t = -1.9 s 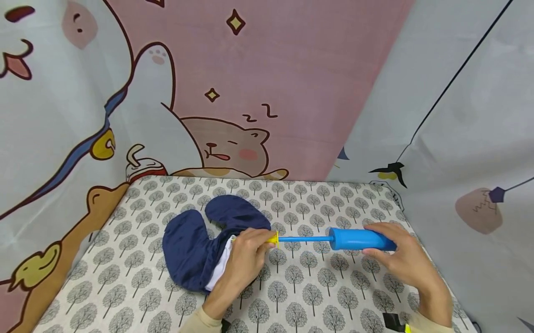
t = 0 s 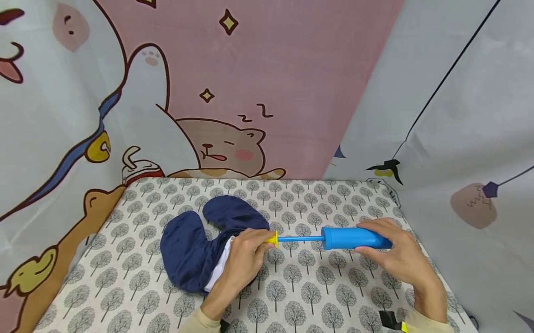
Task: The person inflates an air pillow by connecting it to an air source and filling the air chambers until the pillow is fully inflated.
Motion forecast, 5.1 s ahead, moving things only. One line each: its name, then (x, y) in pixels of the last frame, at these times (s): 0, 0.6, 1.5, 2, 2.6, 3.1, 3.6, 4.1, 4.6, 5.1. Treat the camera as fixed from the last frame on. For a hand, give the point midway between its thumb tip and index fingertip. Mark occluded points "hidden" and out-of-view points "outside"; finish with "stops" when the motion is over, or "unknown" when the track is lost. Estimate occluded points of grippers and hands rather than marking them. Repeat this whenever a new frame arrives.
blue hand pump with yellow nozzle: (339, 238) (318, 239) (326, 240) (326, 240) (305, 243) (327, 242) (342, 241) (327, 242) (310, 241) (320, 241)
right hand: (360, 238) (336, 238) (345, 240) (346, 240) (319, 244) (348, 243) (367, 241) (348, 243) (325, 243) (339, 241)

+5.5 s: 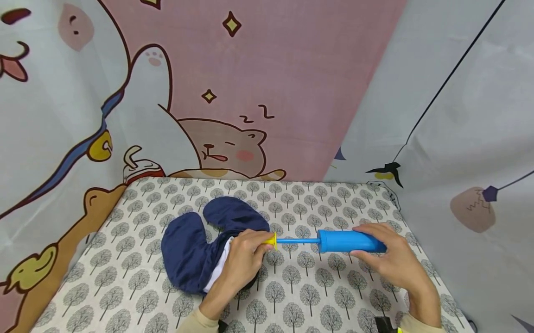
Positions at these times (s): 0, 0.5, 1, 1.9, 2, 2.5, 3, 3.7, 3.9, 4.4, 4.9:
blue hand pump with yellow nozzle: (334, 241) (320, 240) (303, 242) (337, 243) (337, 243) (318, 240) (306, 244) (336, 242) (337, 242) (319, 242) (310, 246)
right hand: (356, 241) (338, 241) (317, 243) (360, 243) (361, 244) (337, 243) (320, 246) (359, 242) (360, 242) (337, 244) (326, 247)

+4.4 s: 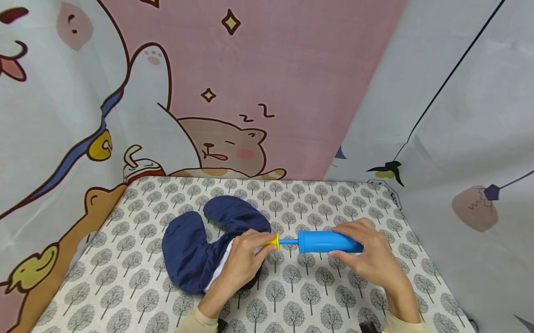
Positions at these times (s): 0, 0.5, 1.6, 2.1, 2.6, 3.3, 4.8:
blue hand pump with yellow nozzle: (319, 241) (310, 245) (321, 242) (307, 243) (326, 243) (323, 243) (328, 241)
right hand: (337, 243) (326, 247) (340, 244) (322, 245) (347, 245) (343, 245) (349, 243)

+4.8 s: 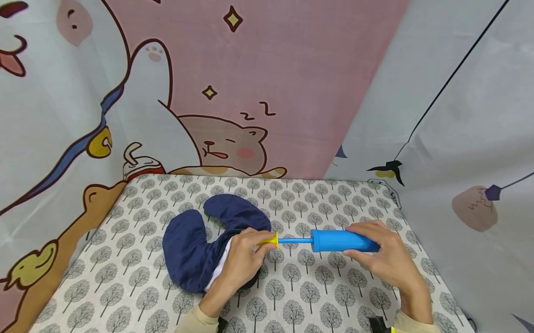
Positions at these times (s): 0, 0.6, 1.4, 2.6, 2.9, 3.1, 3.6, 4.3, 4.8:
blue hand pump with yellow nozzle: (329, 240) (308, 242) (333, 243) (309, 241) (310, 243) (319, 242) (335, 239) (309, 240) (314, 243)
right hand: (350, 242) (324, 245) (356, 244) (325, 244) (327, 245) (338, 243) (358, 242) (325, 242) (331, 244)

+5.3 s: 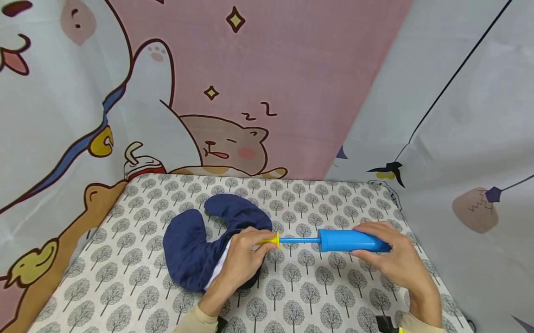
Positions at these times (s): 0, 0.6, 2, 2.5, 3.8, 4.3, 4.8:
blue hand pump with yellow nozzle: (334, 240) (314, 241) (334, 239) (315, 240) (339, 239) (331, 238) (312, 240)
right hand: (357, 242) (331, 243) (358, 241) (333, 243) (365, 240) (352, 241) (328, 241)

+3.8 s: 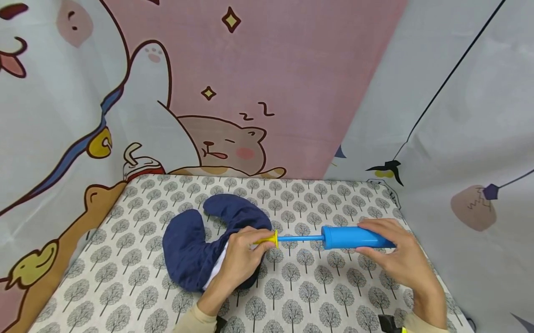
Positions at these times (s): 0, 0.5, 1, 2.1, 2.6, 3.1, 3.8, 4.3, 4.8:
blue hand pump with yellow nozzle: (337, 238) (328, 237) (310, 240) (334, 238) (314, 239) (306, 242) (335, 238) (318, 239) (304, 241)
right hand: (363, 239) (350, 239) (326, 241) (358, 240) (331, 241) (321, 244) (359, 240) (336, 241) (321, 244)

